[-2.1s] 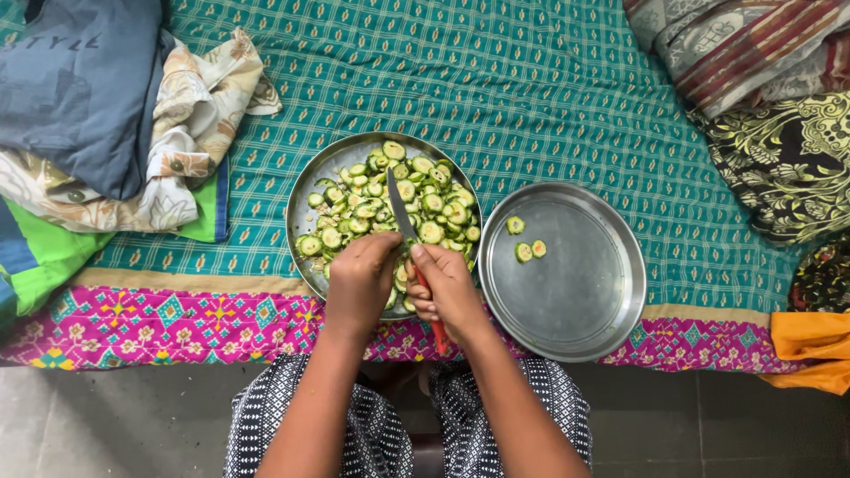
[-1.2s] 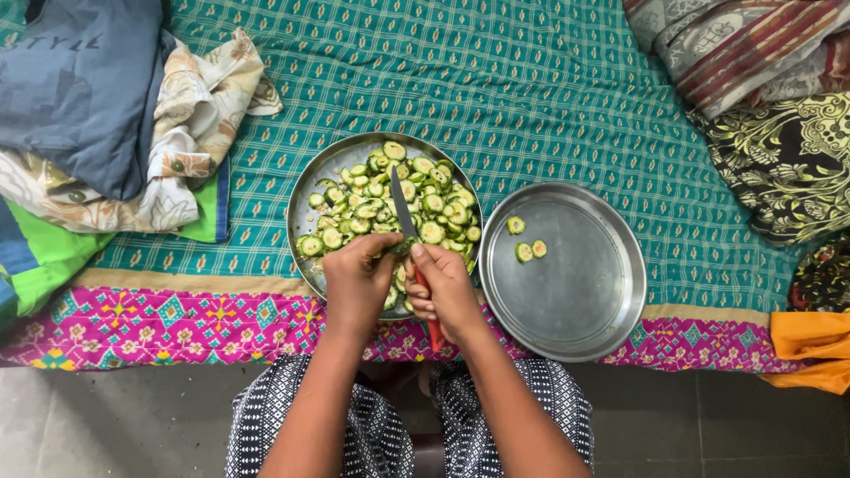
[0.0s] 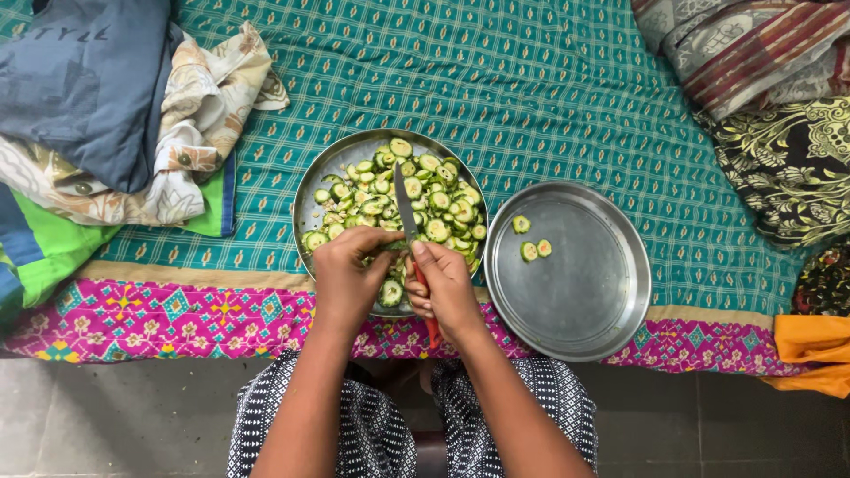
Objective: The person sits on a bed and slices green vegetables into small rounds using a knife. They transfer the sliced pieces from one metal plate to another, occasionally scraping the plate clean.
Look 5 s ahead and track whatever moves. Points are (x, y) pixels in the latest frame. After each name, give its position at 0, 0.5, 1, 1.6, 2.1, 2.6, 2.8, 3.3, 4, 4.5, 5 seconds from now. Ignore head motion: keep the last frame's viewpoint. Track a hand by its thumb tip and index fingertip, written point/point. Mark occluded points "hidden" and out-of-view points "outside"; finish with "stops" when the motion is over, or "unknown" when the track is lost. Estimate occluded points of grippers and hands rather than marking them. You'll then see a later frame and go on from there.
left hand: (391, 252)/(396, 231) (388, 249)/(389, 235) (397, 246)/(400, 229) (404, 236)/(403, 224) (392, 241)/(399, 224) (395, 242)/(398, 228) (394, 244)/(395, 229) (391, 244)/(393, 231) (397, 250)/(405, 228) (406, 245)/(400, 231) (395, 248)/(404, 228)

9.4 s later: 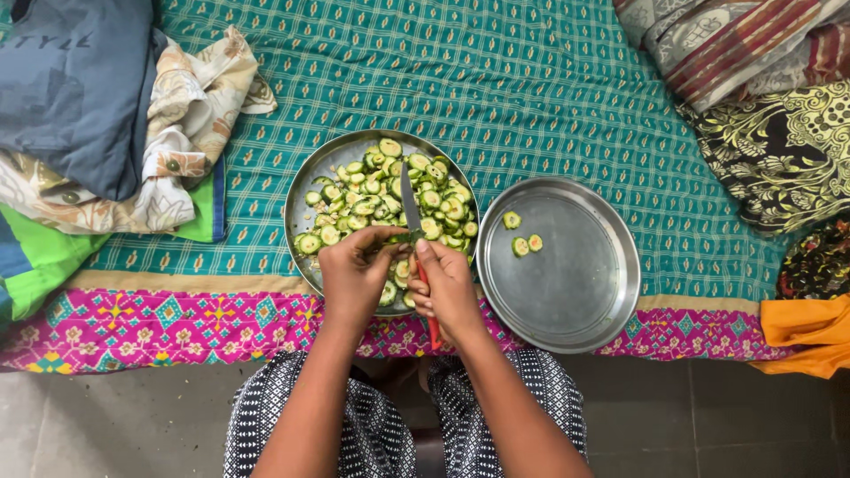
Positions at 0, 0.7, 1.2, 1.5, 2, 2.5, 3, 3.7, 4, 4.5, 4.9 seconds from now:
red-handled knife: (417, 242) (416, 244) (419, 237) (413, 241) (398, 248) (419, 239) (450, 226) (425, 222) (423, 224) (409, 234) (433, 218)
left hand: (392, 246)/(400, 229) (395, 251)/(399, 235) (396, 245)/(400, 229) (385, 247)/(393, 228) (409, 255)/(398, 243) (386, 272)/(395, 224) (385, 273)/(395, 232) (414, 258)/(405, 226) (380, 229)/(362, 201) (371, 209)/(367, 200) (383, 238)/(364, 204)
right hand: (422, 243)/(415, 272) (416, 249)/(415, 278) (418, 244)/(411, 272) (419, 250)/(412, 270) (413, 274)/(410, 262) (399, 274)/(401, 243) (414, 252)/(417, 237) (406, 255)/(406, 242) (404, 264)/(407, 253) (396, 279)/(401, 267) (407, 259)/(412, 243)

